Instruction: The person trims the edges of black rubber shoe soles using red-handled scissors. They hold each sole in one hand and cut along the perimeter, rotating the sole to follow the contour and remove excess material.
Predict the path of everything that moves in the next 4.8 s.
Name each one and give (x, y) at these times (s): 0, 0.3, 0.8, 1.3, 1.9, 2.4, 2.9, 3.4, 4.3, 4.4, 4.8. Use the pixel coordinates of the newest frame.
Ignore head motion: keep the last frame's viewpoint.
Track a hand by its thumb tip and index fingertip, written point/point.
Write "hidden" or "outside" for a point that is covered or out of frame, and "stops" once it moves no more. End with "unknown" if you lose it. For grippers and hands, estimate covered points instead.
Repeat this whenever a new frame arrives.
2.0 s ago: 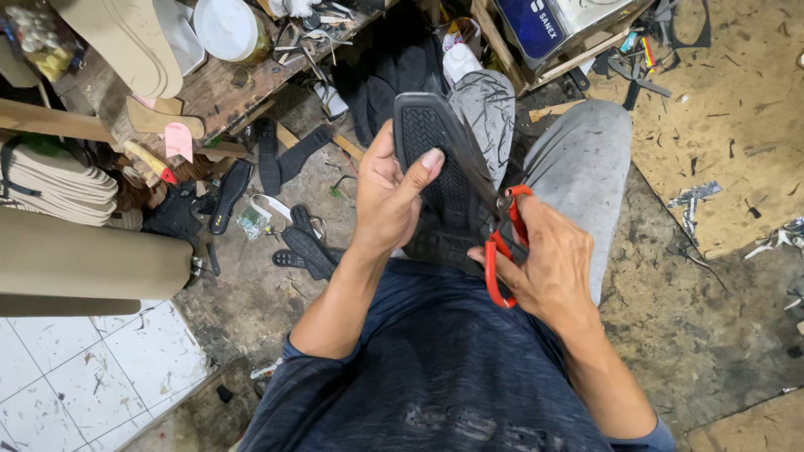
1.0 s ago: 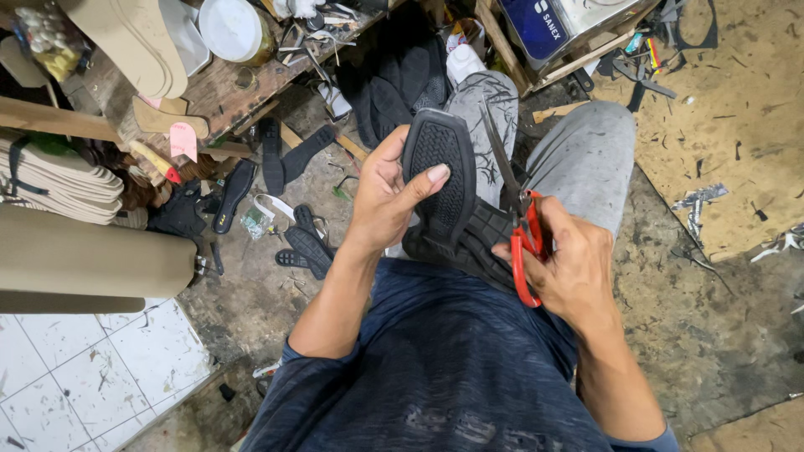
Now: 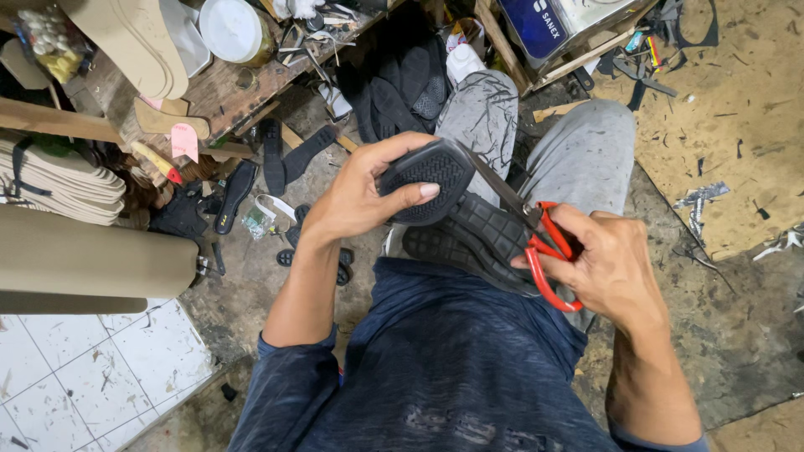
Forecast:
red-handled scissors: (531, 218) (559, 205) (535, 211) (538, 198) (503, 190) (501, 195) (500, 213) (505, 210) (496, 211) (508, 208) (508, 207)
black rubber shoe sole: (427, 183) (415, 164) (427, 172) (372, 77) (393, 117) (384, 105) (369, 88) (388, 95) (392, 98) (398, 101) (405, 111)
left hand: (438, 194)/(448, 152) (413, 156)/(412, 119) (417, 147)/(410, 114) (424, 134)/(409, 94) (417, 140)/(409, 107) (420, 145)/(396, 104) (416, 146)/(370, 79) (429, 162)/(393, 87) (411, 137)/(391, 77) (409, 134)/(387, 72) (398, 120)/(405, 90)
right hand: (521, 259)/(551, 224) (539, 231)/(560, 218) (516, 243)/(537, 223) (521, 229)/(526, 218) (463, 227)/(519, 196) (466, 238)/(517, 199) (476, 252)/(513, 225) (481, 248)/(523, 226) (482, 250)/(519, 239) (492, 235)/(514, 230) (491, 243)/(518, 235)

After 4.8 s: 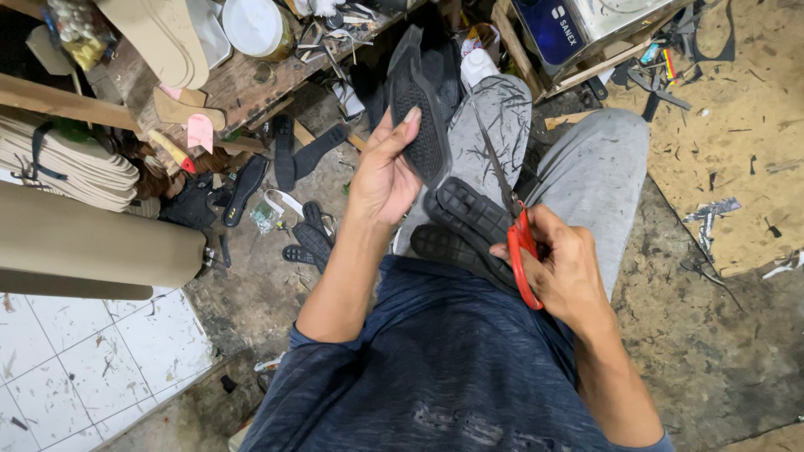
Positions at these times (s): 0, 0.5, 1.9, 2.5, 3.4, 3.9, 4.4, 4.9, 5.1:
red-handled scissors: (515, 211) (522, 212) (507, 224) (519, 214) (516, 209) (533, 204) (520, 212) (564, 195) (565, 195)
black rubber shoe sole: (417, 110) (410, 101) (443, 178) (446, 180) (442, 155) (436, 155) (432, 170) (384, 93) (366, 44)
left hand: (410, 119)/(418, 90) (410, 118)/(409, 86) (434, 155)/(422, 101) (435, 150)/(434, 122) (440, 170)/(443, 121) (428, 171)/(443, 123) (416, 171)/(445, 135) (347, 77)/(313, 55) (374, 109)/(338, 64)
right hand: (497, 246)/(525, 239) (506, 241)/(530, 242) (502, 251)/(516, 239) (503, 238)/(523, 234) (496, 244)/(538, 219) (511, 243)/(552, 218) (512, 250)/(547, 220) (544, 221)/(580, 217) (547, 220)/(566, 218)

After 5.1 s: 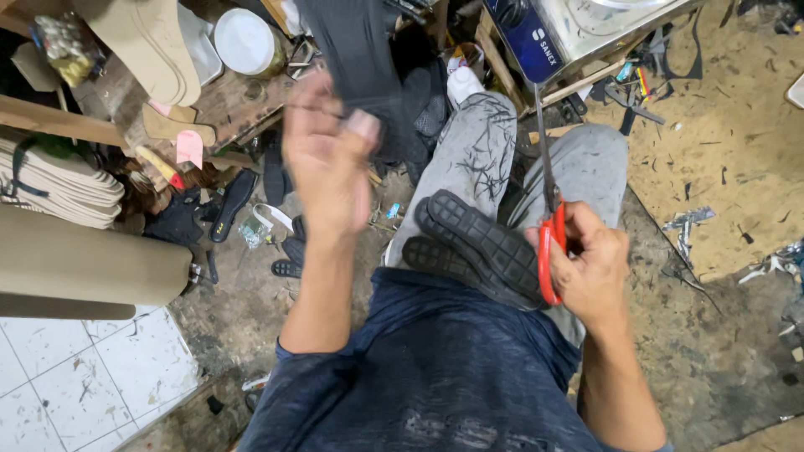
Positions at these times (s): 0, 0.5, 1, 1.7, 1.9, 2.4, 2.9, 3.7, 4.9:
red-handled scissors: (551, 206) (500, 215) (501, 214) (501, 223) (506, 224) (510, 217) (496, 198) (501, 208) (524, 215)
black rubber shoe sole: (358, 63) (384, 127) (369, 112) (362, 94) (363, 94) (387, 142) (431, 161) (410, 156) (385, 188)
left hand: (366, 125)/(331, 82) (415, 159)/(398, 112) (419, 165)/(393, 110) (411, 162)/(392, 105) (410, 163)/(393, 107) (367, 127)/(399, 130) (403, 147)/(449, 151) (405, 144)/(428, 144) (453, 191)/(409, 158)
right hand: (535, 230)/(553, 228) (476, 250)/(516, 219) (477, 250)/(517, 223) (486, 264)/(516, 228) (491, 257)/(527, 238) (492, 247)/(522, 230) (481, 237)/(519, 196) (483, 243)/(524, 213) (505, 239)/(528, 234)

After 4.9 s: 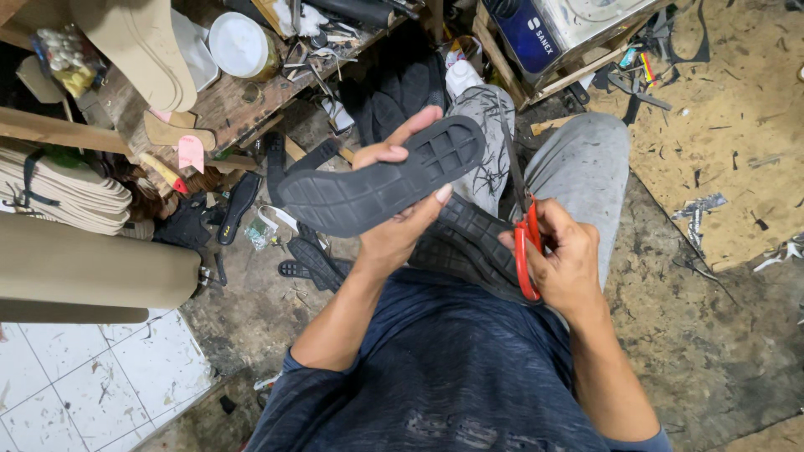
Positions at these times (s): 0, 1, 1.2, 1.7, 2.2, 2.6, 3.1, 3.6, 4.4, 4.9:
red-handled scissors: (525, 208) (520, 205) (517, 206) (521, 205) (526, 208) (560, 201) (636, 198) (669, 199) (691, 197) (695, 260)
black rubber shoe sole: (381, 186) (371, 186) (369, 185) (364, 181) (372, 172) (389, 167) (378, 132) (379, 159) (377, 128) hidden
black rubber shoe sole: (482, 232) (482, 232) (482, 232) (482, 232) (482, 232) (482, 232) (482, 232) (482, 232) (498, 241) (437, 102)
left hand: (450, 187)/(404, 155) (440, 183)/(394, 151) (439, 183)/(394, 151) (432, 187)/(392, 152) (429, 189)/(388, 145) (410, 185)/(408, 123) (430, 166)/(416, 138) (387, 167)/(379, 151) (506, 262)/(526, 221) (464, 165)/(475, 147)
right hand: (507, 234)/(530, 227) (498, 238)/(542, 221) (497, 238)/(539, 225) (502, 239)/(550, 227) (510, 233)/(535, 228) (539, 221)/(552, 211) (637, 183)/(614, 202) (714, 171)/(647, 199) (650, 203)/(659, 192) (663, 250)/(656, 261)

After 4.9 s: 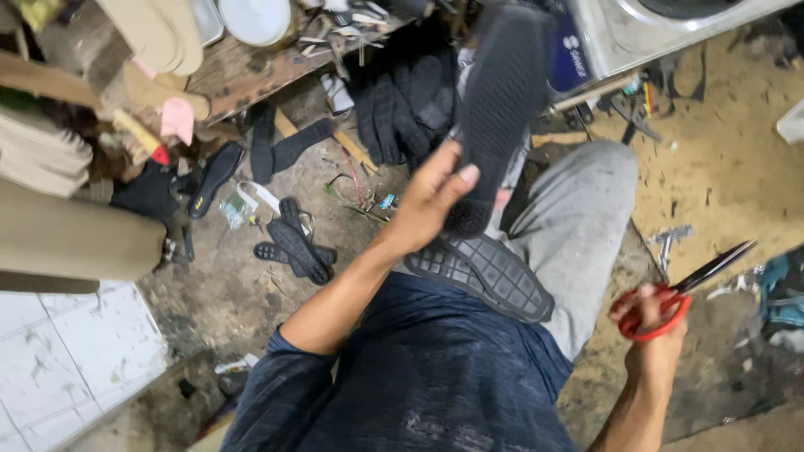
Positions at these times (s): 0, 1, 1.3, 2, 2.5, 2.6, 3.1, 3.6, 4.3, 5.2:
red-handled scissors: (673, 291) (523, 261) (520, 264) (519, 245) (522, 241) (520, 243) (519, 234) (526, 241) (523, 231) (515, 232)
black rubber shoe sole: (494, 123) (486, 148) (480, 149) (496, 175) (501, 181) (494, 180) (507, 199) (487, 193) (496, 213) (499, 212)
left hand: (478, 175)/(490, 158) (460, 176)/(440, 115) (459, 176)/(439, 116) (468, 199)/(454, 137) (469, 206)/(460, 148) (463, 190)/(457, 145) (465, 192)/(441, 119) (452, 191)/(439, 120) (459, 210)/(457, 145) (455, 188)/(454, 151)
right hand: (647, 278)/(637, 287) (509, 288)/(535, 280) (507, 289)/(524, 277) (514, 278)/(529, 250) (514, 269)/(536, 258) (509, 272)/(533, 264) (503, 266)/(530, 243) (507, 268)/(537, 254) (501, 258)/(534, 247) (495, 263)/(530, 245)

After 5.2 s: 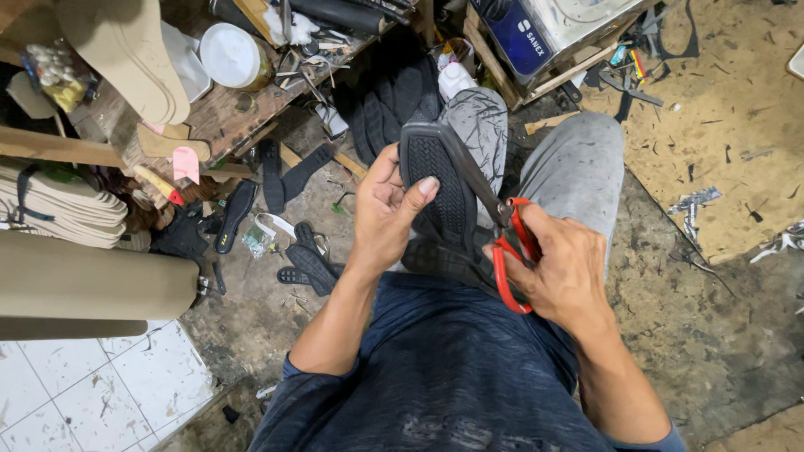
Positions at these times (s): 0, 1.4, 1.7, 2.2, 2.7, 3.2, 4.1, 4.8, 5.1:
red-handled scissors: (502, 216) (515, 223) (515, 222) (521, 221) (550, 198) (519, 216) (494, 216) stops
black rubber shoe sole: (440, 188) (414, 192) (415, 194) (411, 196) (401, 152) (366, 121) (369, 120) (383, 128) (387, 125)
left hand: (433, 182)/(428, 148) (411, 184)/(422, 153) (415, 188)/(426, 157) (410, 191)/(426, 163) (391, 152)/(388, 134) (404, 153)/(383, 118) (420, 172)/(399, 127) (427, 186)/(412, 142) (430, 190)/(402, 128)
right hand: (488, 249)/(520, 226) (515, 262)/(541, 231) (506, 262)/(536, 230) (516, 259)/(543, 227) (542, 229)/(568, 220) (505, 248)/(517, 225) (475, 252)/(513, 234) (487, 257)/(507, 229) (490, 256)/(519, 247)

